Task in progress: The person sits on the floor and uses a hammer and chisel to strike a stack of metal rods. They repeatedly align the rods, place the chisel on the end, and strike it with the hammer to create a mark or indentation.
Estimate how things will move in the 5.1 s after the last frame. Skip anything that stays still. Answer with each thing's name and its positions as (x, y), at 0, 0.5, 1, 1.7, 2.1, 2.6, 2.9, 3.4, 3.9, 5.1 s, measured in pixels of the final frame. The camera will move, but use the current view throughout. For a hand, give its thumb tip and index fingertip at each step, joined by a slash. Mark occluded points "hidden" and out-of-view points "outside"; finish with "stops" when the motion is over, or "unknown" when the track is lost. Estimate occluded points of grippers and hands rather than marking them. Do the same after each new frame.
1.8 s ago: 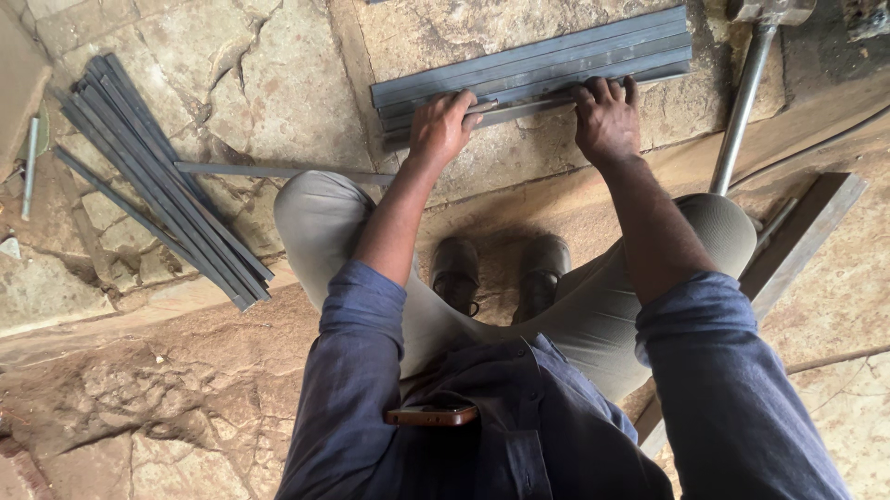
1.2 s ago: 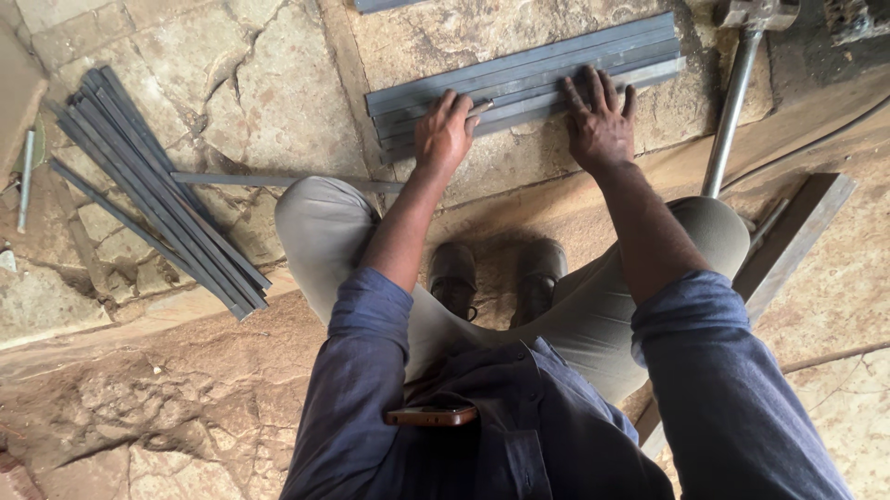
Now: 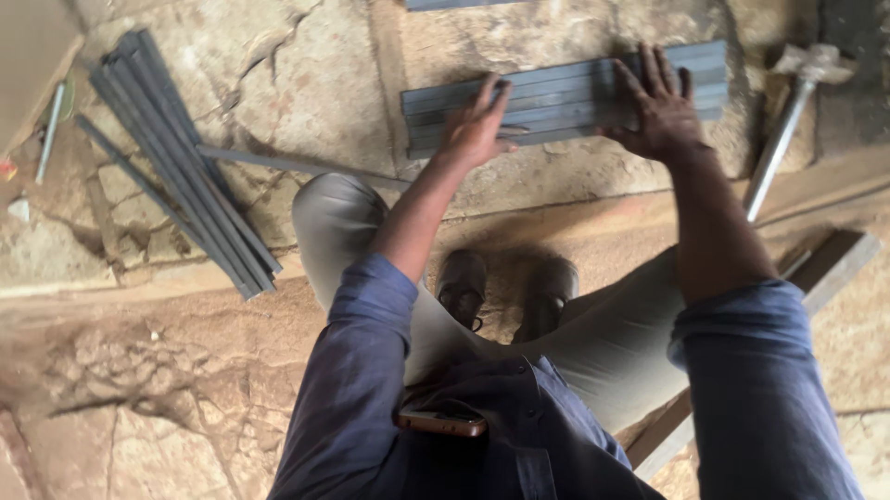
small set of flat blue-grey metal rods: (565, 100) (571, 106) (562, 107) (557, 108) (560, 96) (557, 93) (557, 91) (560, 99) (557, 101) (554, 120)
left hand: (515, 151)/(507, 78) (521, 156)/(520, 72) (514, 148)/(509, 103) (498, 135)/(494, 119) (495, 132)/(488, 117) (499, 137)/(490, 122) (501, 129)/(487, 117) (510, 136)/(497, 124) (509, 126)/(496, 110) (528, 169)/(517, 89)
right hand: (601, 134)/(621, 58) (607, 148)/(621, 70) (594, 130)/(607, 74) (576, 126)/(602, 56) (579, 122)/(605, 52) (586, 163)/(594, 105) (581, 159)/(593, 104) (586, 139)/(592, 108) (597, 137)/(591, 111) (567, 156)/(599, 78)

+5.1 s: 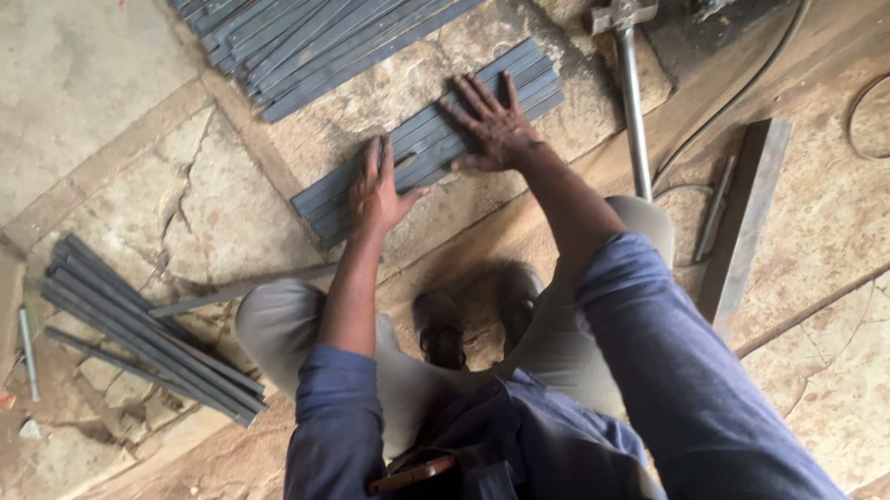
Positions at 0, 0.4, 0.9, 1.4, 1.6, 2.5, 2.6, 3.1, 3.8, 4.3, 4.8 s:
steel-handled hammer: (630, 81) (630, 81) (630, 81) (630, 81) (630, 81) (630, 81) (630, 81) (630, 81) (631, 63) (640, 79) (830, 24)
small pointed steel chisel: (395, 167) (396, 164) (396, 162) (403, 165) (447, 111) (473, 23) (475, 23) (476, 22) (487, 23) (520, 14) (540, 9)
small set of flat blue-grey metal rods: (427, 143) (434, 136) (439, 134) (440, 120) stops
left hand: (429, 192)/(383, 132) (426, 191)/(376, 129) (428, 188)/(383, 127) (399, 150)/(387, 150) (435, 94)/(436, 94) (489, 21)/(476, 17) (489, 22)/(479, 17) (493, 24)/(479, 11) (502, 28)/(491, 9) (534, 24)/(525, 17) (551, 17)/(543, 12)
right hand: (451, 169)/(445, 94) (453, 173)/(440, 100) (453, 170)/(440, 101) (434, 34)/outside outside (622, 127)/(650, 71) (621, 127)/(649, 72) (619, 130)/(649, 75) (623, 120)/(653, 85) (639, 111)/(645, 110) (815, 54)/(766, 59)

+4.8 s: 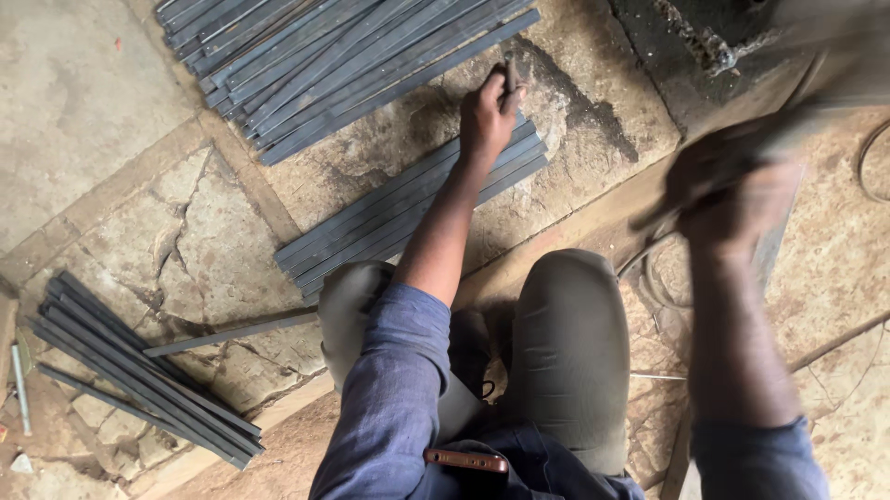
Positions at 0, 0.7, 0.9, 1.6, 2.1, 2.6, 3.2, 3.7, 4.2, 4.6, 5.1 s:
steel-handled hammer: (779, 132) (622, 171) (609, 198) (602, 200) (602, 200) (761, 165) (614, 159) (607, 203) (606, 204) (605, 203) (821, 146)
small pointed steel chisel: (510, 79) (465, 96) (458, 108) (464, 105) (471, 106) (513, 100) (468, 103) (477, 111) (477, 113) (480, 112) (523, 110)
left hand: (523, 86)/(515, 82) (478, 92)/(472, 90) (474, 103)/(466, 100) (482, 107)/(474, 96) (485, 108)/(479, 98) (521, 105)/(516, 101) (484, 99)/(480, 95) (492, 110)/(487, 105) (492, 111)/(488, 106) (496, 111)/(491, 106) (533, 116)/(528, 113)
right hand: (761, 166)/(716, 161) (622, 188)/(615, 212) (608, 208)/(604, 233) (601, 213)/(595, 235) (600, 213)/(593, 239) (760, 173)/(706, 187) (612, 176)/(615, 193) (600, 216)/(611, 229) (601, 218)/(609, 229) (600, 216)/(604, 232) (790, 167)/(728, 151)

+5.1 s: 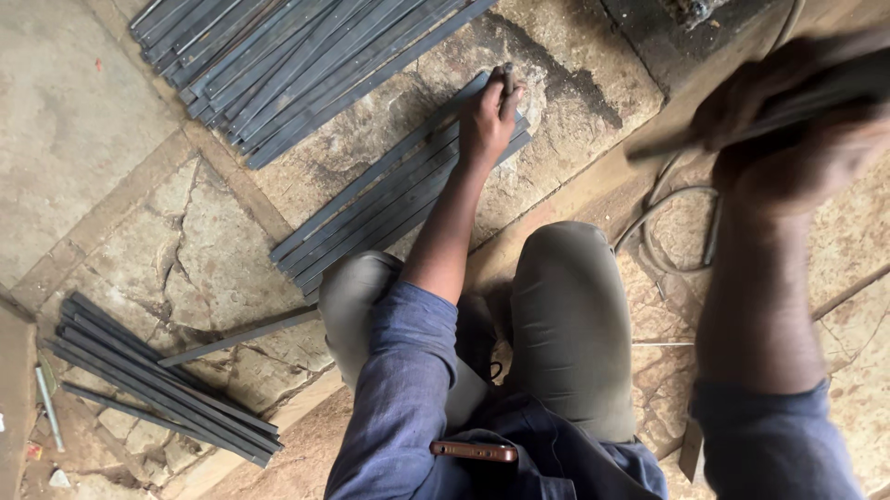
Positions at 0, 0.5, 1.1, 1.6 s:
steel-handled hammer: (827, 94) (606, 118) (607, 170) (610, 170)
small pointed steel chisel: (508, 83) (477, 97) stops
left hand: (518, 88)/(514, 86) (495, 89)/(492, 86) (486, 90)/(482, 85) (488, 92)/(483, 87)
right hand: (794, 122)/(725, 109) (598, 137)/(612, 147) (602, 185)/(611, 199) (603, 186)/(612, 201)

